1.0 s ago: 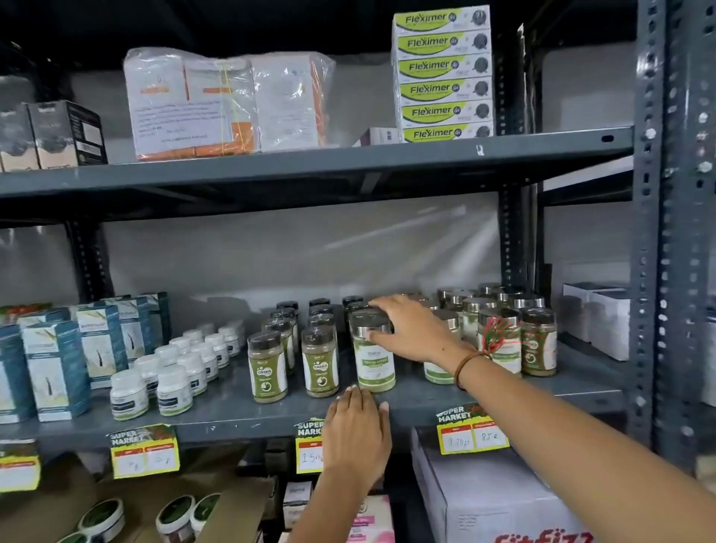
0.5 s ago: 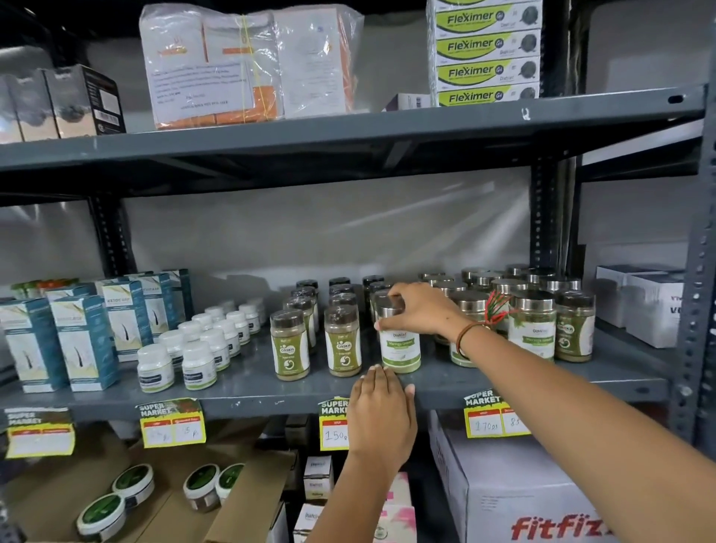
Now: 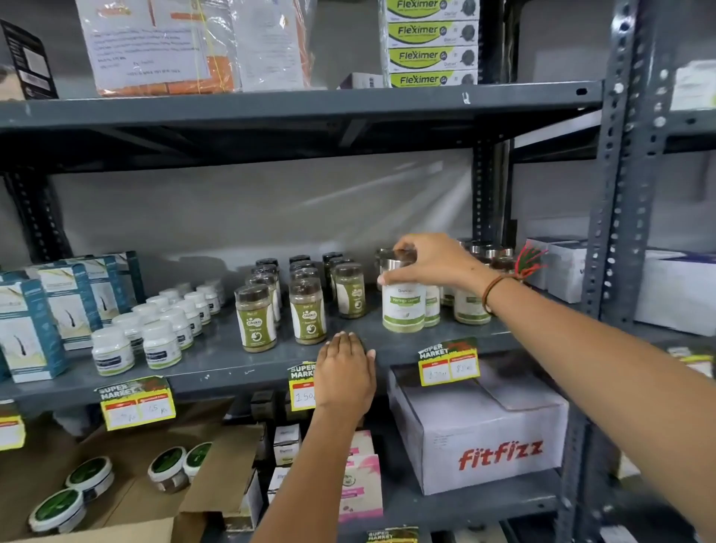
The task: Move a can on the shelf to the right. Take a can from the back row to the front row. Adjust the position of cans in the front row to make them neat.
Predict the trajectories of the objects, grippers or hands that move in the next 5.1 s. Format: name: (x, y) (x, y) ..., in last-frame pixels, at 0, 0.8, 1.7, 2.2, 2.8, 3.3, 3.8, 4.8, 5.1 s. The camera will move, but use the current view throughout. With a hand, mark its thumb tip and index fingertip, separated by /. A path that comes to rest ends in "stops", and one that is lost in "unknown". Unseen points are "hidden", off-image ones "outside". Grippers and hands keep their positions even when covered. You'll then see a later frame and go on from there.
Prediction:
silver-lidded jar with white and green label: (402, 291) (544, 289) (544, 285) (544, 285) (544, 285) (544, 285) (544, 285) (544, 285) (547, 290)
dark-lidded jar with olive green label: (507, 285) (507, 285) (505, 285) (506, 280) (466, 202) (367, 284) (359, 303) stops
left hand: (369, 350)/(350, 334) (377, 352)/(352, 344) (372, 353)/(350, 348) (372, 355)/(349, 350) (371, 352)/(350, 344) (370, 349)/(350, 338) stops
right hand: (377, 279)/(393, 255) (517, 283)/(544, 263) (502, 278)/(497, 251) (497, 274)/(497, 253) (459, 206)/(454, 172) (363, 280)/(352, 254) (358, 294)/(341, 274) (450, 253)/(448, 236) (516, 267)/(528, 254)

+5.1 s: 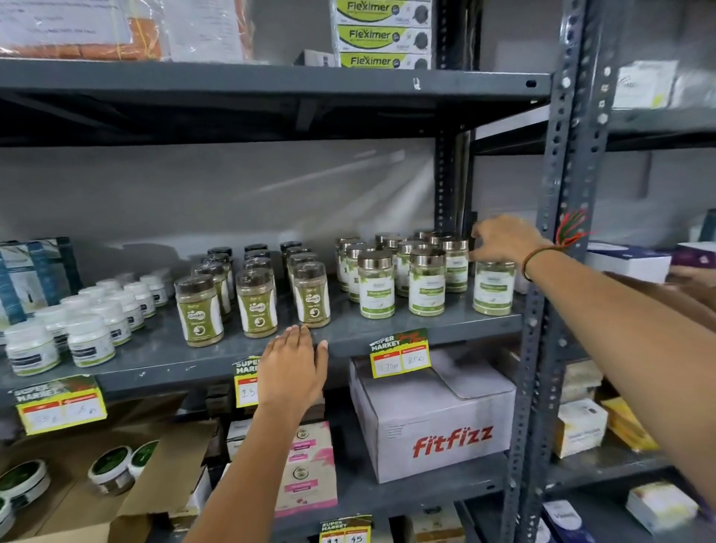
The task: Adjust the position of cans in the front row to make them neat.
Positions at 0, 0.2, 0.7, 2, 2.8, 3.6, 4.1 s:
silver-lidded jar with white and green label: (493, 283) (493, 283) (482, 280) (472, 278) stops
right hand: (468, 259)/(481, 246) (471, 259)/(488, 251) (466, 263)/(480, 253) (417, 273)/(422, 248) (354, 243)/(365, 218) (304, 292)/(302, 259) (303, 289)/(304, 252)

